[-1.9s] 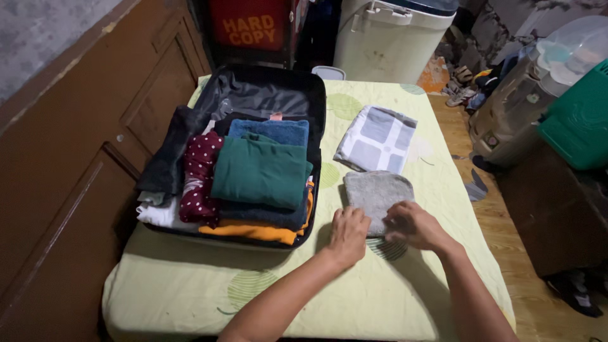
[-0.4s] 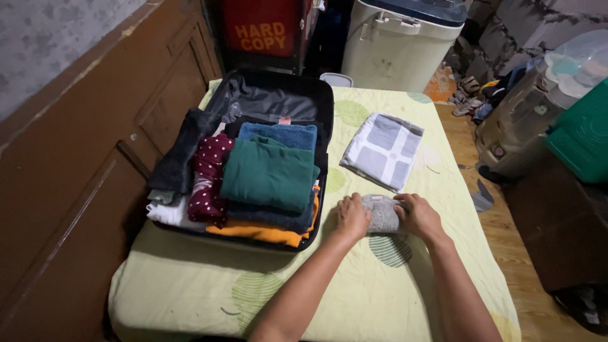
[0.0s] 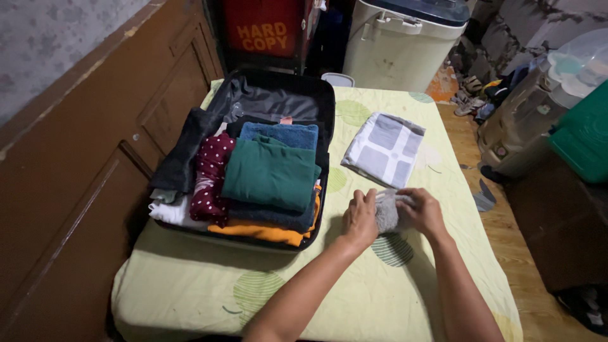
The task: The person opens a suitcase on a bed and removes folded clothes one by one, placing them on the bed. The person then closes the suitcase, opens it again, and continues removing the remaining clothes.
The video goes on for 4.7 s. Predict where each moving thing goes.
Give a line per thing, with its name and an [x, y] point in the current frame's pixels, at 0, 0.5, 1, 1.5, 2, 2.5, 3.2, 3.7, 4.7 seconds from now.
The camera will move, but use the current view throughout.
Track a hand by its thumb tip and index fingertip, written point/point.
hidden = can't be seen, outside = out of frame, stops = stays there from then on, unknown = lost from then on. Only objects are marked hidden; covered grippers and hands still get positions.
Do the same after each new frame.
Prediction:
fluffy grey towel: [388, 210] [354, 155] [216, 138] [220, 127] [225, 134] [217, 140] stops
grey and white checked cloth: [384, 149] [384, 149] [384, 149] [384, 149] [383, 150] [381, 158] [388, 198] [387, 197] [385, 191]
left hand: [368, 218]/[372, 194] [317, 173]/[326, 151] [196, 158]/[186, 143] [214, 145]/[214, 131] [204, 153]/[214, 122] [352, 210]/[360, 200] [353, 226]/[362, 218] [358, 205]/[352, 204] [355, 199]/[348, 194]
right hand: [399, 203]/[401, 193] [411, 182]/[415, 165] [393, 197]/[395, 186] [389, 202]/[389, 190] [383, 196]/[379, 187] [386, 206]/[382, 192] [421, 242]/[408, 227] [408, 207]/[412, 205] [391, 227]/[388, 199]

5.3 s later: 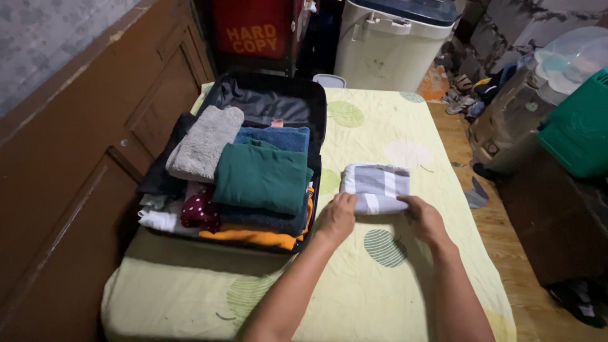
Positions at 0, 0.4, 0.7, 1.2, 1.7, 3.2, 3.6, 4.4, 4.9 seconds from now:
grey and white checked cloth: [375, 189] [379, 208] [373, 210] [372, 209] [372, 205] [248, 124] [241, 140] [247, 142] [247, 142]
left hand: [352, 213]/[355, 199] [355, 202]/[344, 193] [352, 199]/[340, 187] [365, 216]/[360, 194] [357, 217]/[355, 187] [215, 130]/[226, 110] [222, 149]/[222, 136] stops
right hand: [408, 214]/[400, 199] [410, 199]/[414, 190] [402, 200]/[407, 191] [368, 224]/[368, 194] [376, 224]/[384, 189] [298, 145]/[275, 121] [270, 167]/[263, 142] [316, 131]/[318, 139] [316, 137]/[323, 128]

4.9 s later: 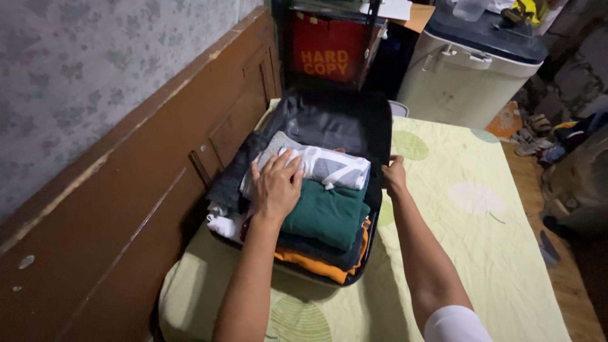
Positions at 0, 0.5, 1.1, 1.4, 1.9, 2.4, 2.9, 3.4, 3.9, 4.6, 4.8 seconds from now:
grey hard-shell suitcase with black strap: [306, 190] [307, 172] [302, 195] [300, 193] [302, 198] [299, 197] [351, 184] [380, 189] [370, 186] stops
left hand: [300, 172]/[299, 158] [300, 168]/[299, 157] [298, 180]/[295, 159] [254, 214]/[259, 205] [233, 171]/[222, 164] [224, 185]/[218, 175] [283, 179]/[267, 169] [325, 177]/[297, 165] [306, 177]/[296, 171] [307, 196]/[306, 182] [316, 198]/[309, 186]
right hand: [382, 165]/[390, 158] [387, 174]/[398, 146] [385, 169]/[389, 152] [380, 175]/[389, 153] [388, 175]/[389, 157] [372, 215]/[377, 194] [424, 190]/[420, 181] [467, 195]/[461, 185] [463, 204]/[456, 186] [452, 222]/[453, 203] [457, 214]/[455, 200]

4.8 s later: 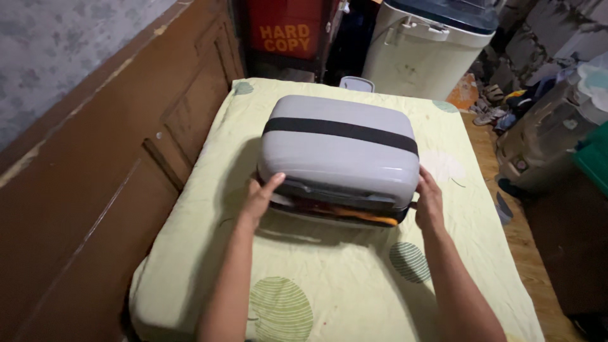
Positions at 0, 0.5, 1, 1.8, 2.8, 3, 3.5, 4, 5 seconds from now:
left hand: [282, 175]/[275, 164] [298, 183]/[273, 176] [258, 136]/[260, 132] [258, 121]/[269, 116] [258, 131]/[258, 131] [255, 134]/[255, 135] [252, 138]/[254, 139] [251, 146]/[252, 148] [270, 183]/[268, 180]
right hand: [418, 178]/[416, 165] [378, 147]/[379, 128] [338, 155]/[347, 133] [338, 158]/[347, 136] [335, 166]/[346, 137] [333, 168]/[339, 137] [327, 207]/[303, 153] [357, 192]/[329, 142] [344, 208]/[321, 158]

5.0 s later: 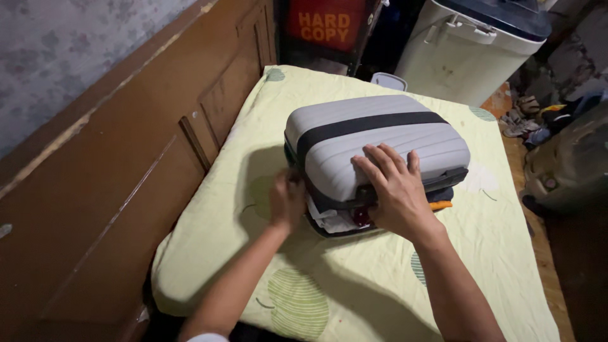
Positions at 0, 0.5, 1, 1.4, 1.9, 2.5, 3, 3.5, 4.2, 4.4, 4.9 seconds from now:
left hand: [299, 177]/[297, 173] [334, 208]/[331, 182] [330, 223]/[320, 200] [324, 237]/[333, 222] [331, 229]/[328, 212] [285, 129]/[286, 117] [286, 120]/[295, 114] [288, 127]/[295, 127] [284, 125]/[285, 128] [278, 127]/[285, 137] [279, 140]/[278, 143]
right hand: [376, 210]/[359, 157] [374, 212]/[354, 175] [370, 208]/[355, 176] [372, 207]/[356, 180] [359, 209]/[347, 190] [358, 207]/[346, 188] [359, 207]/[346, 188] [361, 207]/[348, 187] [357, 206]/[345, 186] stops

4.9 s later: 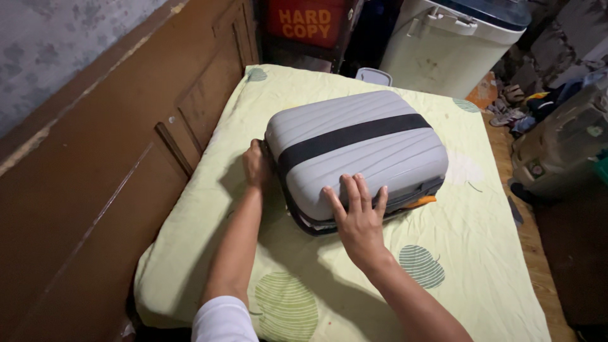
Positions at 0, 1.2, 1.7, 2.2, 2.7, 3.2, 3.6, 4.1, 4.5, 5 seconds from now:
grey hard-shell suitcase with black strap: [353, 159] [362, 157] [363, 158] [360, 161] [351, 163] [342, 163] stops
left hand: [263, 143]/[263, 146] [270, 137]/[266, 130] [347, 222]/[355, 178] [337, 214]/[361, 179] [350, 190]/[372, 172] [334, 212]/[352, 189] [332, 211]/[350, 190] [337, 221]/[352, 189] [342, 232]/[352, 189] [340, 229]/[351, 190]
right hand: [343, 210]/[328, 186] [344, 208]/[328, 183] [396, 211]/[395, 195] [433, 211]/[432, 188] [398, 217]/[410, 190] [401, 203]/[410, 197] [420, 190]/[417, 188] [408, 144]/[405, 136] [408, 140]/[406, 133] [418, 124]/[402, 127]

